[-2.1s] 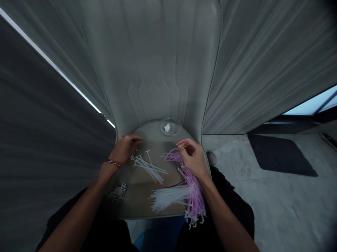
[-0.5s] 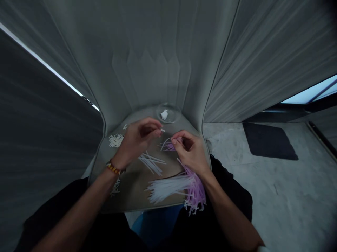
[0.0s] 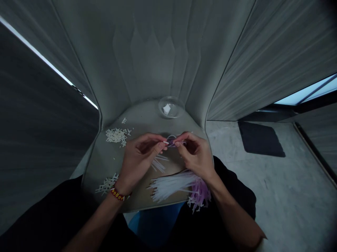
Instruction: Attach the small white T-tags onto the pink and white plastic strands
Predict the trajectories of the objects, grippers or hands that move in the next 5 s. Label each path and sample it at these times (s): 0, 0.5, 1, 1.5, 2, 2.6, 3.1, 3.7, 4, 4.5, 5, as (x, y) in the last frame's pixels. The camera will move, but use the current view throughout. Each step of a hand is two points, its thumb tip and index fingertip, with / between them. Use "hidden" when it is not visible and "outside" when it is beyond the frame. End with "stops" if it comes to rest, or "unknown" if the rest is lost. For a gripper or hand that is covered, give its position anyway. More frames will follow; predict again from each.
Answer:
white plastic strand: (173, 137) (177, 147) (177, 148) (175, 149) (175, 149) (174, 150) stops
small white T-tag: (166, 143) (169, 148) (172, 149) (171, 149) (171, 149) (171, 150) (170, 149) (169, 149) (170, 149) hidden hidden
left hand: (166, 144)/(165, 142) (170, 149)/(169, 145) (173, 150)/(172, 148) (173, 151)/(172, 148) (173, 151)/(172, 149) (172, 151)/(171, 149) (172, 151)/(171, 149) stops
right hand: (175, 143)/(174, 144) (175, 147)/(175, 149) (174, 148)/(175, 151) (173, 150)/(174, 151) (172, 150)/(173, 152) (172, 151)/(174, 152) (172, 151)/(173, 153) stops

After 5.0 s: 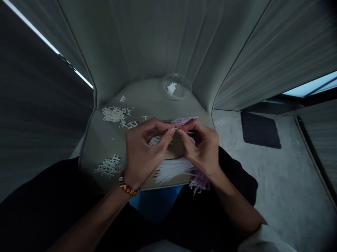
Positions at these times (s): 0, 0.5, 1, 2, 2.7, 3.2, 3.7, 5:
left hand: (175, 130)/(175, 129) (174, 130)/(175, 130) (173, 130)/(176, 129) (177, 129)/(176, 121) (173, 131)/(178, 121) (168, 127)/(172, 126) (166, 131)/(173, 130) (169, 135)/(172, 136)
right hand: (178, 131)/(178, 134) (177, 132)/(177, 136) (176, 132)/(177, 136) (183, 125)/(179, 122) (176, 129)/(175, 131) (177, 128)/(174, 131) (175, 133)/(174, 142) (176, 134)/(178, 145)

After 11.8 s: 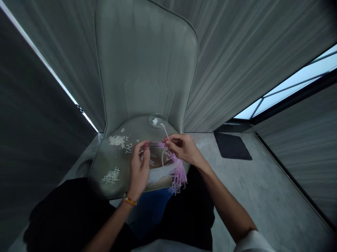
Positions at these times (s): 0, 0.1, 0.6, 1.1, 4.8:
white plastic strand: (167, 136) (173, 137) (180, 150) (174, 166) hidden
small white T-tag: (162, 125) (172, 124) (184, 134) hidden hidden
left hand: (150, 149)/(151, 142) (152, 161)/(152, 155) (168, 171)/(171, 158) (167, 172)/(167, 173) (147, 136)/(153, 133)
right hand: (164, 142)/(163, 144) (171, 142)/(167, 144) (179, 160)/(174, 153) (182, 165)/(177, 156) (166, 116)/(160, 114)

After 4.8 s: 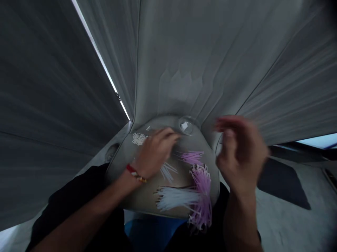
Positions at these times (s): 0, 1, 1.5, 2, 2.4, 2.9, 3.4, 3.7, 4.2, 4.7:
white plastic strand: hidden (171, 154) (172, 153) (197, 144) (212, 138) (198, 130) hidden hidden hidden (188, 157)
left hand: (175, 148)/(182, 144) (175, 139)/(175, 140) (174, 133)/(171, 133) (181, 151)/(183, 152) (175, 145)/(177, 147) (178, 147)/(179, 149) (177, 143)/(180, 143) (178, 143)/(181, 145) (178, 143)/(182, 142) (180, 139)/(182, 137)
right hand: (213, 132)/(202, 126) (174, 144)/(173, 145) (173, 141)/(173, 139) (204, 125)/(200, 123) (217, 121)/(216, 119) (203, 127)/(201, 124) (190, 124)/(188, 123) (187, 123)/(185, 122) (188, 121)/(187, 121) (191, 140)/(190, 137)

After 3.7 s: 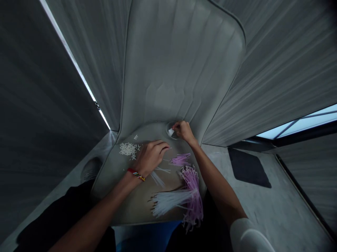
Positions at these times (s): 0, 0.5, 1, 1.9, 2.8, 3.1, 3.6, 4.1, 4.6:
small white T-tag: hidden hidden (170, 145) (175, 152) (176, 155) (176, 156) (176, 152) (176, 156) (176, 156)
left hand: (168, 149)/(171, 149) (168, 148)/(172, 147) (170, 144)/(172, 143) (174, 153)/(176, 153) (172, 156)/(176, 159) (172, 156)/(175, 159) (174, 153)/(176, 154) (174, 156)/(178, 157) (173, 156)/(176, 159)
right hand: (174, 129)/(172, 129) (175, 127)/(174, 128) (180, 144)/(179, 141) (183, 151)/(182, 153) (181, 153)/(179, 155) (180, 153)/(179, 155) (182, 152)/(181, 154) (182, 153)/(181, 154) (180, 154)/(179, 156)

